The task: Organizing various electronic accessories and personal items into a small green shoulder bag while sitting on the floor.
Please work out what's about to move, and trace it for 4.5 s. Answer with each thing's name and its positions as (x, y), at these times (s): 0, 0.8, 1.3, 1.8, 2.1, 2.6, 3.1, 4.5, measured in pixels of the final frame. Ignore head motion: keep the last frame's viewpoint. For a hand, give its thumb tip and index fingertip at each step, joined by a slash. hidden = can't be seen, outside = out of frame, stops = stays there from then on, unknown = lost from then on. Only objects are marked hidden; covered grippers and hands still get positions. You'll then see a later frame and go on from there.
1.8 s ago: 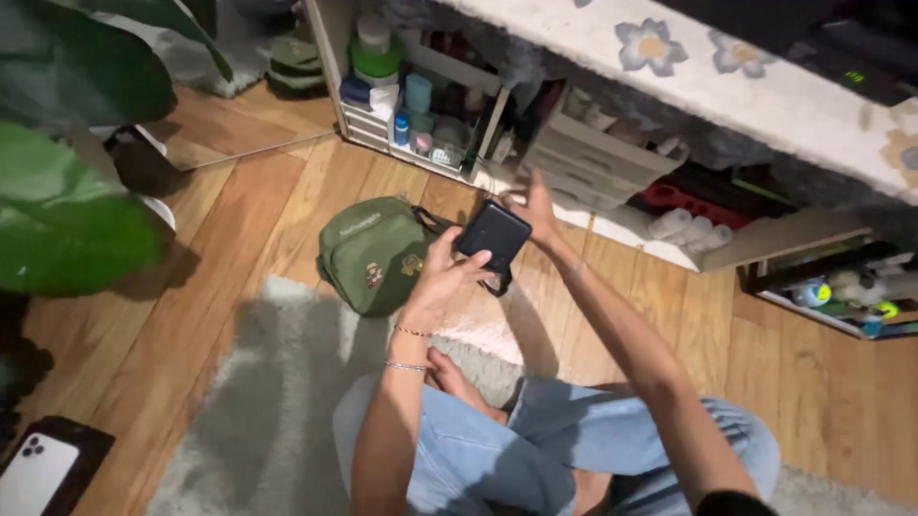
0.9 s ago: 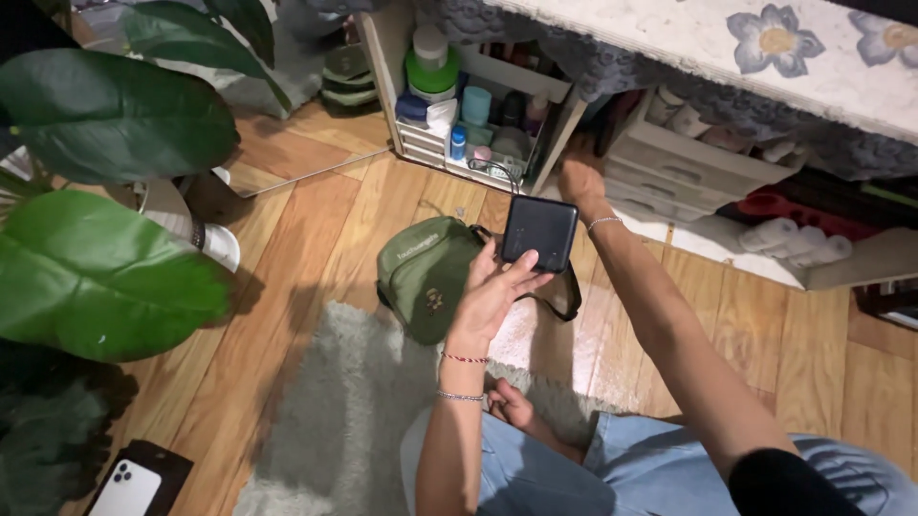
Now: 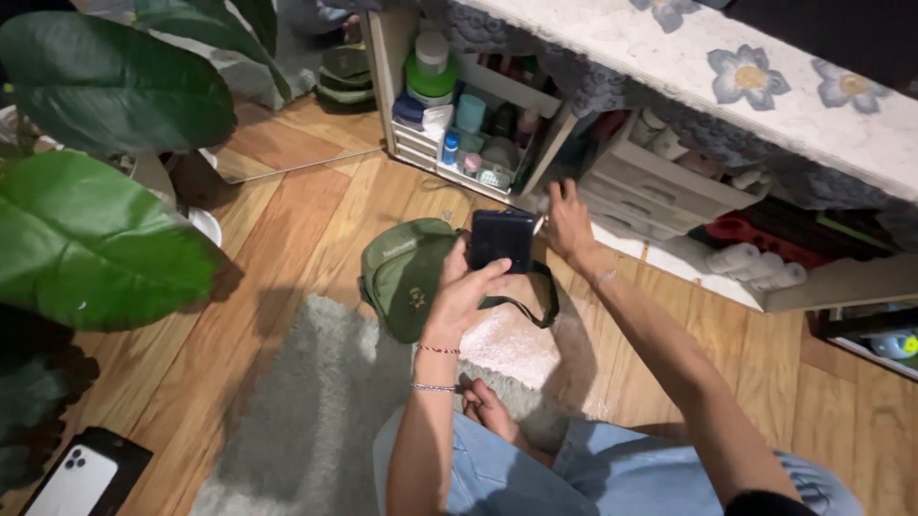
black square power bank: (502, 241) (526, 245) (546, 200) (539, 185) (533, 187) (526, 189) hidden hidden
black and yellow gadget: hidden (611, 279) (601, 277) (597, 274) stops
left hand: (505, 261)/(493, 233) (529, 262)/(520, 242) (547, 214)/(538, 203) (544, 207)/(527, 194) (539, 205)/(528, 196) (536, 202)/(519, 201) (569, 187)/(575, 177) (544, 168)/(546, 164)
right hand: (540, 218)/(550, 189) (588, 289)/(617, 261) (587, 290)/(608, 270) (585, 291)/(604, 269) stops

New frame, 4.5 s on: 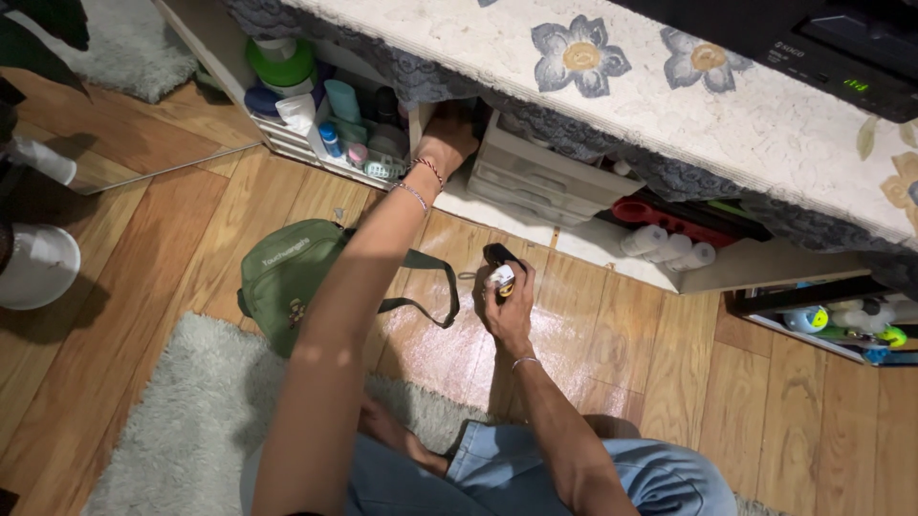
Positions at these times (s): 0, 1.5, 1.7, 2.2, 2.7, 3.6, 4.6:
small white and clear power bank with loop: (501, 275) (495, 267) (458, 262) (398, 232) (383, 222) (376, 213) (379, 214)
black and yellow gadget: (499, 261) (497, 264) (482, 262) (451, 241) (453, 193) hidden hidden
left hand: (456, 147)/(460, 143) (451, 311)/(449, 264) (455, 296)/(443, 243) (413, 254)/(396, 218) (399, 246)/(376, 206) (391, 235)/(368, 196) (392, 239)/(371, 200)
right hand: (490, 279)/(508, 259) (489, 267)/(501, 253) (455, 268)/(459, 251) (445, 263)/(451, 233) (462, 198)/(456, 167) (462, 154)/(467, 143) (474, 158)/(471, 137)

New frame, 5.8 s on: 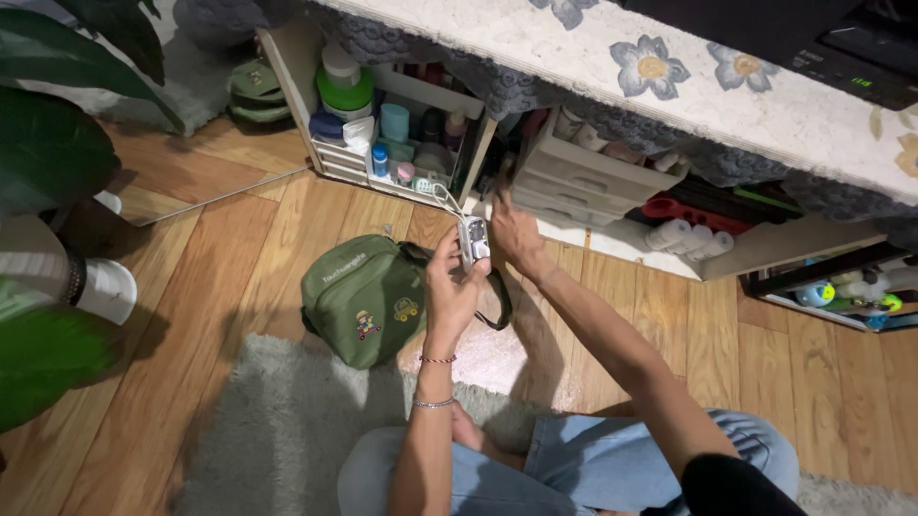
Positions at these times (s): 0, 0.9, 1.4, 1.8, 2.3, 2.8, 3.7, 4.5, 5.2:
small white and clear power bank with loop: (475, 241) (511, 202) (492, 244) (534, 269) (573, 336) outside outside outside outside
left hand: (485, 263)/(463, 226) (476, 261)/(446, 223) (496, 265)/(472, 226) (533, 285)/(526, 256) (570, 360)/(564, 331) outside outside unknown
right hand: (503, 217)/(501, 194) (505, 203)/(512, 182) (512, 225)/(508, 216) (559, 250)/(553, 242) (606, 316)/(593, 295) outside outside outside outside

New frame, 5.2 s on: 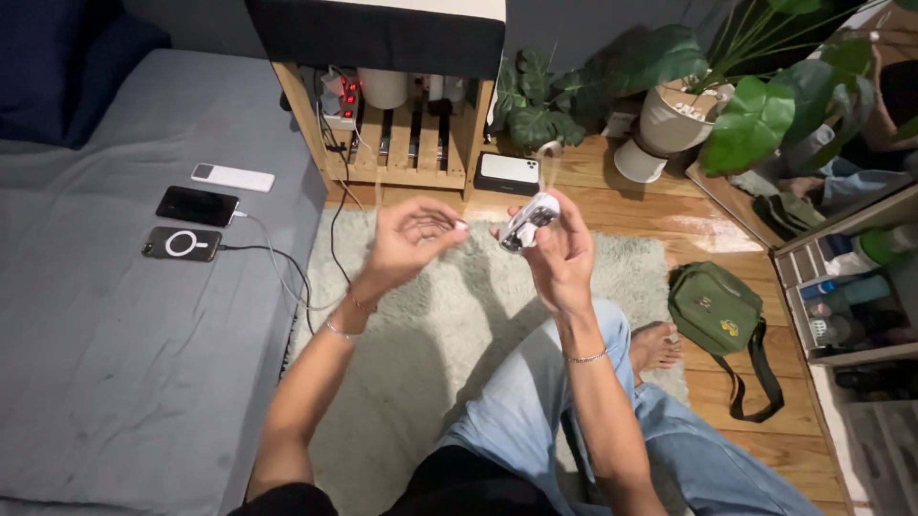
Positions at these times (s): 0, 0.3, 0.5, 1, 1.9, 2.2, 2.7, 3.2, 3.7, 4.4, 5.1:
small white and clear power bank with loop: (528, 222) (520, 228) (524, 227) (518, 241) (499, 256) (495, 255) (447, 234) (264, 242) (187, 261) (181, 261) (179, 265)
white charging cable: (379, 179) (382, 175) (413, 164) (400, 173) (392, 177) (395, 180) (380, 190) (383, 262) (366, 259) (347, 257) (347, 257)
left hand: (461, 235)/(458, 218) (460, 237)/(472, 231) (451, 233)/(467, 224) (467, 244)/(483, 238) (475, 270)/(487, 235) (483, 273)/(492, 241) (450, 254)/(442, 222) (279, 244)/(268, 241) (212, 249)/(195, 281) (174, 268)/(147, 267) (206, 287)/(149, 269)
right hand: (542, 233)/(547, 191) (515, 242)/(538, 191) (516, 246)/(535, 198) (512, 254)/(521, 202) (521, 259)/(502, 213) (517, 253)/(501, 209) (473, 232)/(486, 196) (441, 250)/(443, 209) (417, 258)/(420, 212) (425, 265)/(424, 225) (431, 268)/(429, 225)

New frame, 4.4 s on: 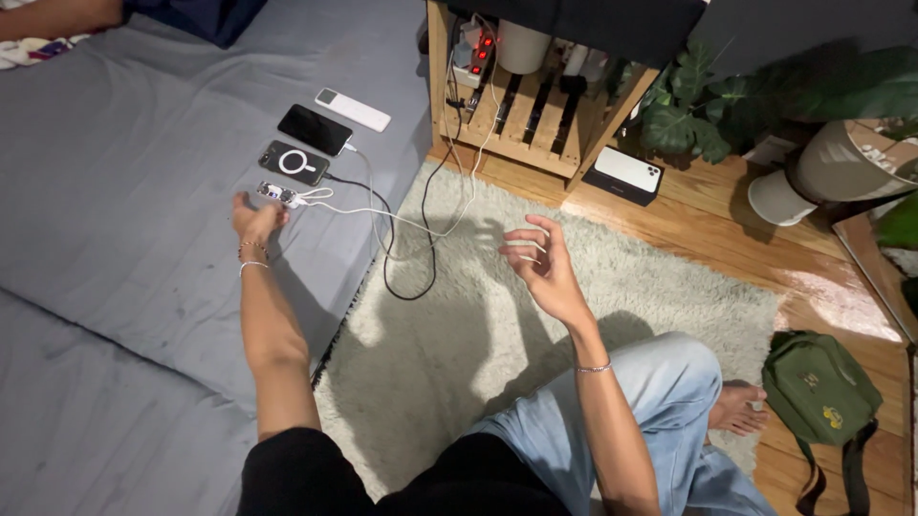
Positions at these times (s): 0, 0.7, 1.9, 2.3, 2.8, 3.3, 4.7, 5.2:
small white and clear power bank with loop: (277, 193) (274, 196) (484, 203) (580, 216) (622, 74) outside hidden hidden
white charging cable: (442, 234) (442, 234) (503, 143) (534, 141) (540, 173) (575, 106) (648, 98) hidden
green shoulder bag: (822, 387) (822, 387) (822, 387) (822, 387) (822, 387) (822, 387) (822, 387) (823, 364)
left hand: (271, 199)/(247, 192) (293, 224)/(248, 194) (470, 218)/(515, 167) (546, 225)/(623, 190) (617, 94)/(639, 55) outside (914, 371)/outside (868, 370)/(879, 358)
right hand: (517, 262)/(528, 221) (523, 267)/(533, 223) (537, 252)/(556, 212) (589, 227)/(607, 193) (651, 206)/(672, 177) (693, 222)/(713, 199) outside outside

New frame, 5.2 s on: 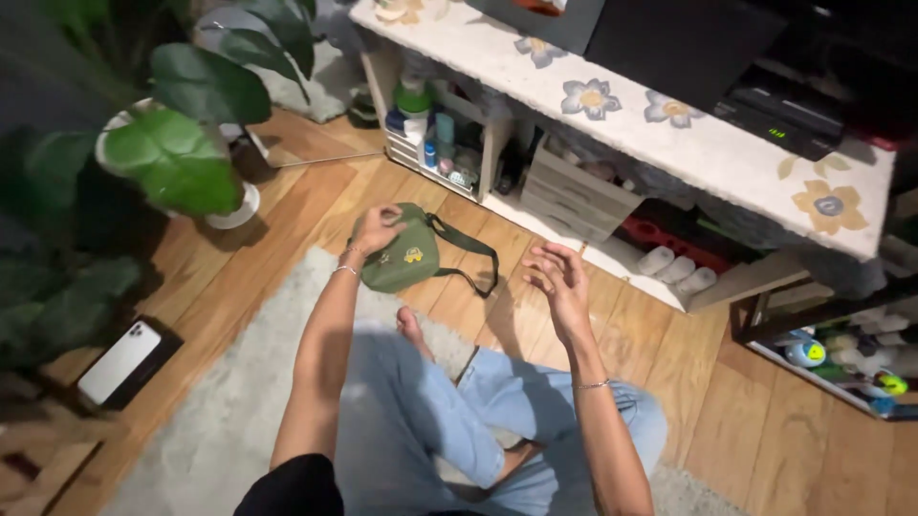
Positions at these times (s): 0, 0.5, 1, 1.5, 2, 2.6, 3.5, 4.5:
green shoulder bag: (400, 249) (453, 268) (488, 295) (487, 311) (490, 328) stops
left hand: (407, 225)/(401, 211) (423, 262)/(420, 233) (472, 287)/(461, 274) (471, 291)/(460, 268) (475, 315)/(471, 304) (471, 302)/(467, 294) (474, 309)/(480, 303) (468, 357)/(476, 297)
right hand: (547, 261)/(547, 245) (504, 278)/(509, 262) (510, 327)/(513, 317) (512, 359)/(508, 345) (503, 355)/(499, 340) (475, 336)/(470, 326) (486, 344)/(487, 340) (481, 346)/(477, 314)

